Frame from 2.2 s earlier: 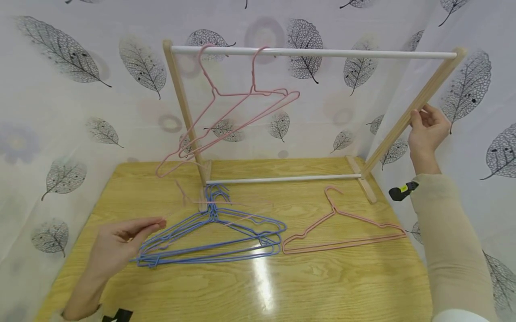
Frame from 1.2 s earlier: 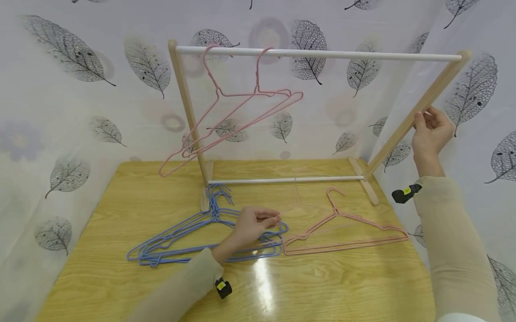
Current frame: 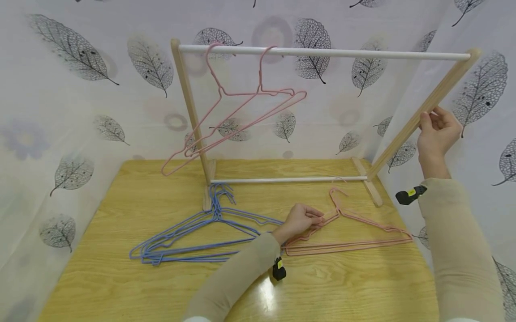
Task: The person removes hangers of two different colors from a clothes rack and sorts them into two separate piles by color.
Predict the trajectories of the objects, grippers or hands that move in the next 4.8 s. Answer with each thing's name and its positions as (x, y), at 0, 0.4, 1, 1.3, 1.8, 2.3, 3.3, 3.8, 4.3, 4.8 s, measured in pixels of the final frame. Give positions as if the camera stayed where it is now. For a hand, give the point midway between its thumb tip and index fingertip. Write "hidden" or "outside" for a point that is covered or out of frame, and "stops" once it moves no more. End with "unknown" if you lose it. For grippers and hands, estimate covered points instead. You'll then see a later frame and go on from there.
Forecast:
pink wire hanger: (255, 110) (255, 110) (255, 110) (255, 110) (255, 110) (255, 110) (253, 107) (248, 108) (236, 101) (221, 114)
left hand: (323, 220) (325, 220) (317, 200) (302, 181) (269, 140) (229, 117) (218, 122) (213, 121) (194, 118) (172, 132)

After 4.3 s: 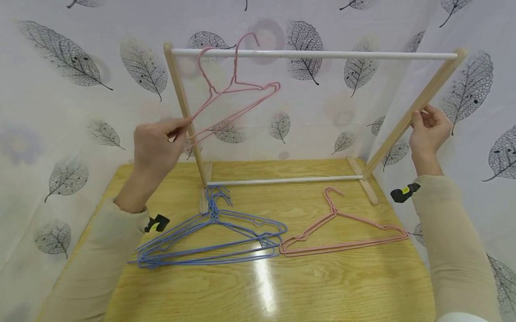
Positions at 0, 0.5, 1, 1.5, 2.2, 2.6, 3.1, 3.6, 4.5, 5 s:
pink wire hanger: (230, 104) (214, 117) (224, 137) (269, 182) (319, 219) (331, 223) (336, 226) stops
left hand: (187, 122) (166, 136) (175, 165) (223, 198) (280, 224) (297, 226) (305, 229) (293, 217) (244, 168) (194, 132)

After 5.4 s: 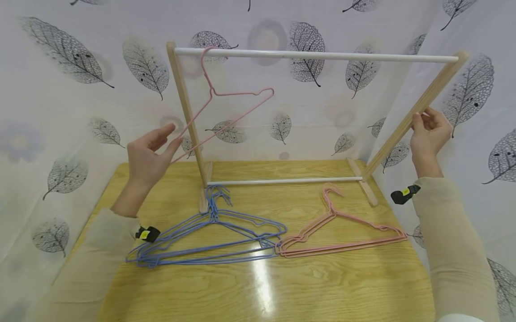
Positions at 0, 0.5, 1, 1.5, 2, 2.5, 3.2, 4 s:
pink wire hanger: (214, 115) (216, 115) (223, 105) (253, 120) (285, 167) (310, 203) (335, 226) (337, 228)
left hand: (177, 133) (181, 145) (181, 137) (203, 149) (235, 185) (263, 215) (294, 233) (299, 232)

